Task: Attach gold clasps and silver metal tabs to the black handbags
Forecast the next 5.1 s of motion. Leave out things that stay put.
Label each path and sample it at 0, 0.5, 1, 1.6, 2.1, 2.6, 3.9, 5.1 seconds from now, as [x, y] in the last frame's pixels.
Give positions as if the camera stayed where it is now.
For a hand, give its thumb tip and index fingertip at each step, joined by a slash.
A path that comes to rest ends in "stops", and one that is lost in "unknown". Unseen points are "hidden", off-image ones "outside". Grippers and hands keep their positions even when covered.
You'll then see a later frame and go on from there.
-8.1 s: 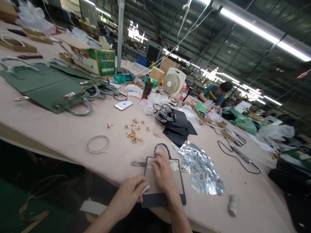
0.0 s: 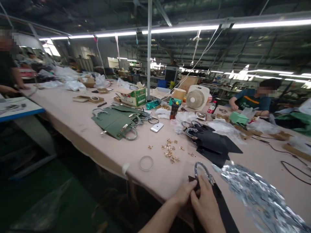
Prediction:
black handbag panel with wrapped handle: [211, 204] [200, 202] stops
gold clasp: hidden hidden hidden hidden hidden hidden [181, 169] [193, 178]
right hand: [194, 188]/[196, 176] [174, 180]/[173, 171] [154, 172]/[151, 169] [153, 171]/[154, 170] [150, 177]/[149, 174] [196, 178]/[195, 179] [207, 181]/[203, 179] [200, 179]/[197, 178]

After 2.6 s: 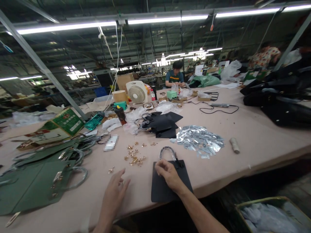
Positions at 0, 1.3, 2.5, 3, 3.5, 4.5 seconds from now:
gold clasp: hidden [146, 168] [157, 168] [156, 169] [156, 170] [164, 168]
left hand: [128, 179]/[125, 169] [150, 165]/[149, 167] [156, 172]/[158, 170] [157, 171]/[155, 166] [157, 173]/[154, 164] [165, 169]/[165, 160]
right hand: [155, 168]/[156, 169] [165, 161]/[164, 161] [160, 165]/[160, 165] [160, 166]/[159, 159] [158, 168]/[155, 168] [165, 162]/[165, 168]

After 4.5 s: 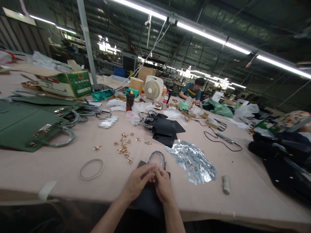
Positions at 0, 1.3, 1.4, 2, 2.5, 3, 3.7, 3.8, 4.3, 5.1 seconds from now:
gold clasp: [151, 172] [152, 169] [151, 169] [151, 170] [151, 171] [152, 173] [152, 172] [152, 171] [152, 174] [166, 168]
left hand: [152, 175]/[155, 165] [150, 172]/[151, 165] [150, 172]/[151, 167] [150, 172]/[150, 169] [150, 172]/[150, 169] [150, 176]/[152, 171] [151, 174]/[150, 168] [151, 173]/[151, 168] [150, 174]/[151, 170] [141, 166]/[140, 158]
right hand: [155, 168]/[152, 174] [155, 170]/[154, 170] [154, 171]/[153, 170] [155, 172]/[153, 172] [156, 172]/[153, 171] [157, 172]/[153, 171] [161, 168]/[153, 168] [160, 168]/[152, 169] [160, 169]/[151, 170] [166, 171]/[166, 167]

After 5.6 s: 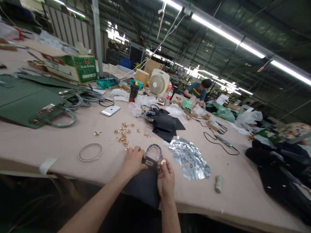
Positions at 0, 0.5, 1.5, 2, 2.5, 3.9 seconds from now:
black handbag panel with wrapped handle: [145, 181] [145, 175] [145, 176] [144, 177] [144, 177] [146, 179]
gold clasp: [163, 162] [164, 161] [157, 163] [154, 164] [153, 163] hidden
left hand: [146, 166]/[145, 159] [149, 152]/[150, 153] [143, 155]/[150, 157] [144, 156]/[149, 158] [144, 157]/[147, 156] [148, 156]/[146, 158]
right hand: [164, 163]/[164, 160] [164, 164]/[164, 160] [158, 167]/[157, 162] [156, 168]/[154, 161] [154, 167]/[151, 161] [153, 167]/[151, 162]

